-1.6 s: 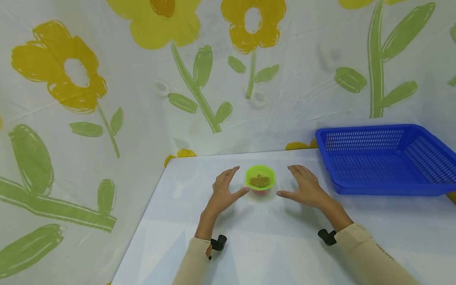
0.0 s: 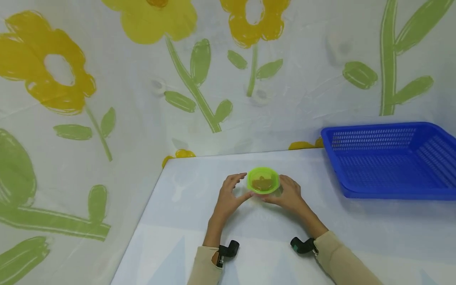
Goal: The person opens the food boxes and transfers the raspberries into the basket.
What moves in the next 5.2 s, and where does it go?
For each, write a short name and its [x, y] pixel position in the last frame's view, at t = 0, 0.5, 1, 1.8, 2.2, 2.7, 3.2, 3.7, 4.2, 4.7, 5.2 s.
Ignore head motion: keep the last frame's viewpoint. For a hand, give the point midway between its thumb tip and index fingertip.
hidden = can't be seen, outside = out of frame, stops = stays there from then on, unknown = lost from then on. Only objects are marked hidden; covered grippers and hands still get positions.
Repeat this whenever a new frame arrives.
green plastic lid: [264, 180] [263, 180] [263, 180] [264, 180] [263, 173] [254, 168] [239, 163] [236, 170] [236, 176] stops
clear plastic food box of raspberries: [263, 194] [263, 194] [263, 193] [265, 193] [266, 185] stops
left hand: [248, 184] [249, 185] [249, 185] [249, 187] [249, 186] [240, 178] [231, 178] [229, 181] [229, 184] [227, 184] [236, 178]

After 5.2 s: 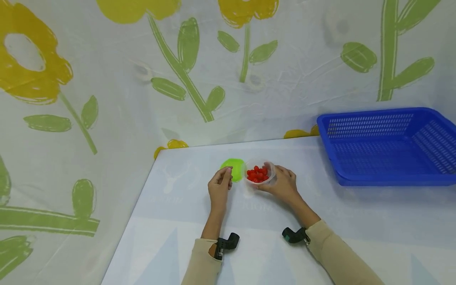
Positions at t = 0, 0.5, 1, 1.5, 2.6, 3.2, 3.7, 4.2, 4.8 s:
red raspberry: hidden hidden hidden hidden [262, 172] [266, 165] [306, 140] [335, 129] [343, 122]
left hand: [229, 170] [240, 167] stops
right hand: [259, 176] [258, 175] [261, 176] [271, 170] [261, 176] [269, 167] [312, 143] [340, 130] [347, 124]

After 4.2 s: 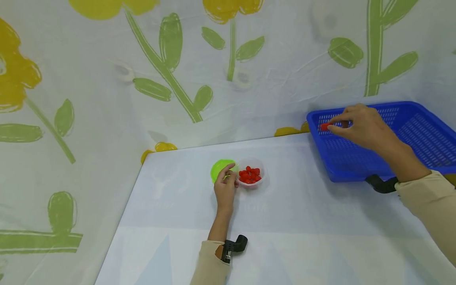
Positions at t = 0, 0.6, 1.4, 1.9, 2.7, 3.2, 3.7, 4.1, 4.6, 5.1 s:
red raspberry: [325, 127] [333, 119] [327, 127] [325, 134] [324, 141] stops
right hand: [330, 127] [336, 121] [330, 127] [327, 134] [324, 142] [326, 132] [311, 136] [294, 145] [275, 159] [259, 170]

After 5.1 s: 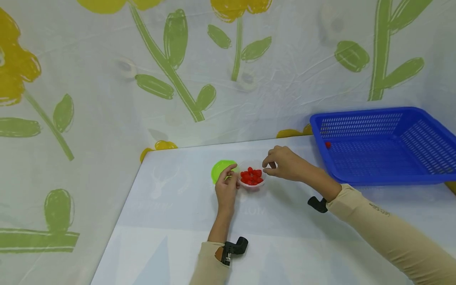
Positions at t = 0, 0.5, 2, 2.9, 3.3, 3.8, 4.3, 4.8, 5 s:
red raspberry: hidden hidden [263, 163] [303, 146] [321, 141] [334, 135] [344, 130] [345, 125] [345, 123]
right hand: [263, 172] [253, 177] [263, 166] [305, 151] [322, 145] [334, 140] [344, 132] [345, 126] [344, 124]

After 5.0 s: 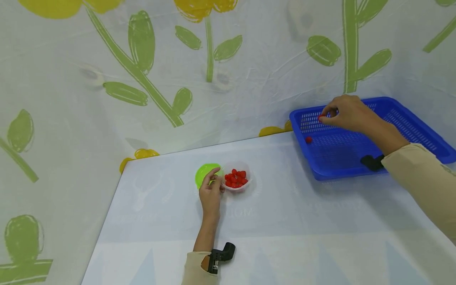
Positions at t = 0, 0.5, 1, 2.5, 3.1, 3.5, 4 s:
red raspberry: [321, 118] [318, 120] [317, 125] [314, 136] stops
right hand: [320, 120] [317, 121] [317, 127] [315, 135] [309, 126] [293, 133] [274, 152]

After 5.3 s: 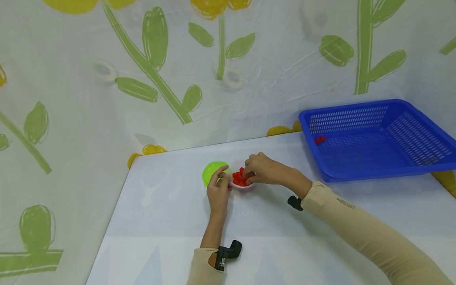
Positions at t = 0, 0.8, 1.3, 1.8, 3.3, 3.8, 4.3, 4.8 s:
red raspberry: hidden [242, 174] [253, 165] [271, 150] [324, 123] [328, 120] [329, 121] [329, 127]
right hand: [245, 184] [242, 180] [253, 168] [274, 155] [328, 124] [331, 120] [331, 123] [331, 129]

